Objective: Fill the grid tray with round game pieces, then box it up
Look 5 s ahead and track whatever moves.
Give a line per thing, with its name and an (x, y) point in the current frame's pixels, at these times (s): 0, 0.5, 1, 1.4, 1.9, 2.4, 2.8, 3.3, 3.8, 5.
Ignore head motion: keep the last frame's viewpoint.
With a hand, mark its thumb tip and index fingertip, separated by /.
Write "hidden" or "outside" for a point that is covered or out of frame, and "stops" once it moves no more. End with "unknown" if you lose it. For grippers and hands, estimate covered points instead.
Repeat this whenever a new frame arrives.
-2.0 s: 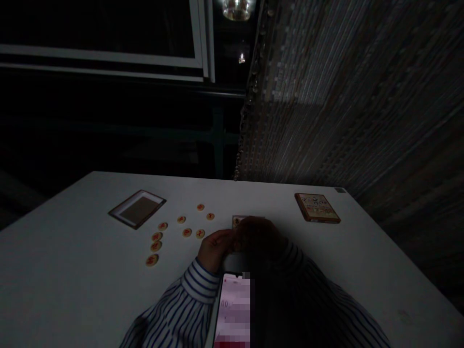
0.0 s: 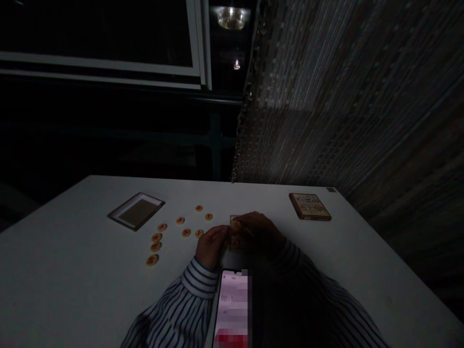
round wooden game piece: (236, 225) (253, 224) hidden hidden hidden hidden hidden hidden hidden hidden
left hand: (228, 228)/(230, 228) (230, 234)/(229, 232) (230, 237)/(229, 233) (230, 237)/(229, 233) (230, 237)/(229, 234) (230, 237)/(229, 235) (230, 238)/(229, 235) (229, 238)/(229, 235) (230, 238)/(229, 235) (230, 252)/(231, 234)

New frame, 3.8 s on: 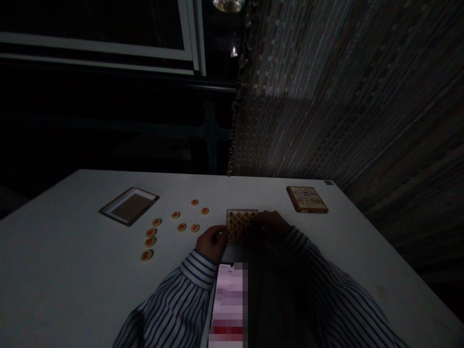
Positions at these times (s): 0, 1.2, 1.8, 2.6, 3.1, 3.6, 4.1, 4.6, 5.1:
left hand: (226, 232)/(226, 229) (227, 246)/(228, 228) (227, 246)/(227, 228) (225, 243)/(223, 235) (205, 252)/(207, 246) (163, 249)/(164, 245) (166, 225)/(165, 215) (175, 220)/(176, 212) (176, 218)/(176, 213)
right hand: (252, 230)/(254, 228) (258, 240)/(252, 228) (257, 239)/(252, 227) (261, 239)/(259, 223) (250, 234)/(247, 224) (222, 234)/(222, 227) (192, 219)/(189, 217) (185, 211)/(180, 211) (185, 212)/(181, 210)

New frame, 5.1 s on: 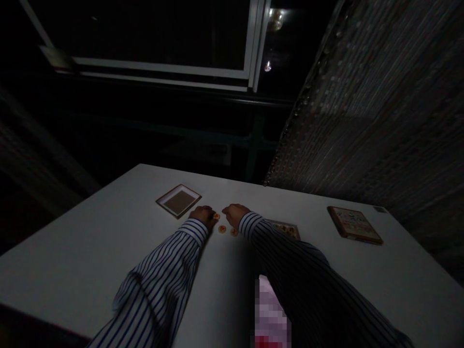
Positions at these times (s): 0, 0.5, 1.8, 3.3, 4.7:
round wooden game piece: (216, 217) hidden (256, 239) (279, 236) hidden
right hand: (227, 215)/(222, 213) (233, 213)/(227, 210) (278, 263)/(278, 257) (294, 240)/(289, 237) (297, 238)/(292, 235)

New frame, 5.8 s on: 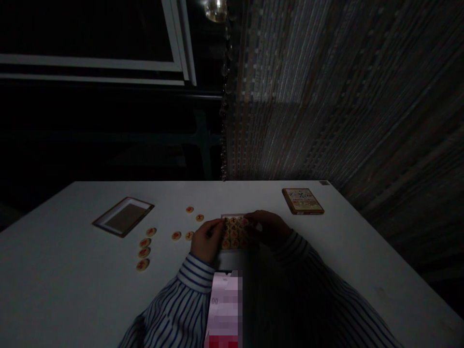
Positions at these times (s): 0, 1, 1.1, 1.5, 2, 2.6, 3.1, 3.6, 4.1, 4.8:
right hand: (248, 227)/(244, 220) (253, 232)/(252, 229) (254, 233)/(252, 229) (253, 234)/(252, 231) (254, 235)/(253, 233) (256, 234)/(253, 234) (254, 233)/(253, 233) (243, 239)/(245, 233) (243, 240)/(244, 236) (240, 241)/(236, 232)

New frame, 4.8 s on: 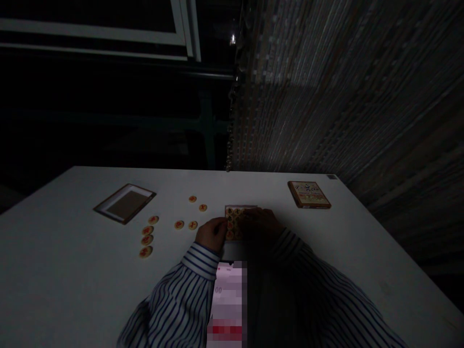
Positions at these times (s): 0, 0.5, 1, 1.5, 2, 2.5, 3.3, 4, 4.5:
left hand: (226, 224)/(228, 220) (226, 225)/(228, 221) (227, 242)/(222, 229) (224, 244)/(226, 227) (224, 244)/(225, 228) (224, 244)/(225, 228) (224, 244)/(225, 229) (206, 238)/(206, 238) (155, 246)/(155, 235)
right hand: (245, 233)/(240, 224) (262, 222)/(255, 212) (262, 242)/(251, 228) (259, 238)/(249, 226) (258, 236)/(250, 226) (258, 235)/(250, 226) (257, 238)/(252, 227) (261, 231)/(256, 222) (217, 225)/(214, 217)

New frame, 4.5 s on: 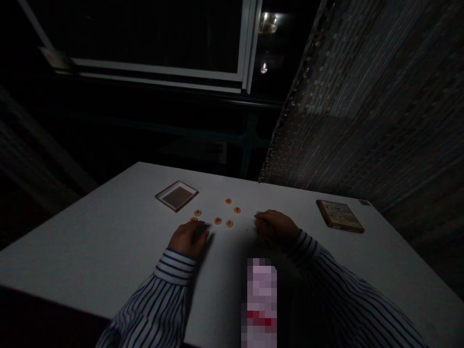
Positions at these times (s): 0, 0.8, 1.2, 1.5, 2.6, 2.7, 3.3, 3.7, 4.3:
round wooden game piece: (197, 213) (198, 213) (199, 213) (202, 212) (213, 205) (216, 205) (236, 210) (246, 214) (258, 218)
left hand: (207, 232)/(206, 224) (200, 216)/(193, 214) (201, 212)/(196, 214) (201, 212)/(197, 213) (217, 209)/(214, 204) (221, 209)/(218, 204) (239, 214)/(236, 208) (250, 218)/(247, 211) (262, 222)/(259, 214)
right hand: (259, 224)/(254, 218) (216, 207)/(213, 209) (215, 208)/(211, 209) (215, 208)/(212, 209) (232, 201)/(227, 200) (236, 201)/(230, 199) (257, 204)/(251, 201) (269, 208)/(263, 205) (280, 213)/(274, 209)

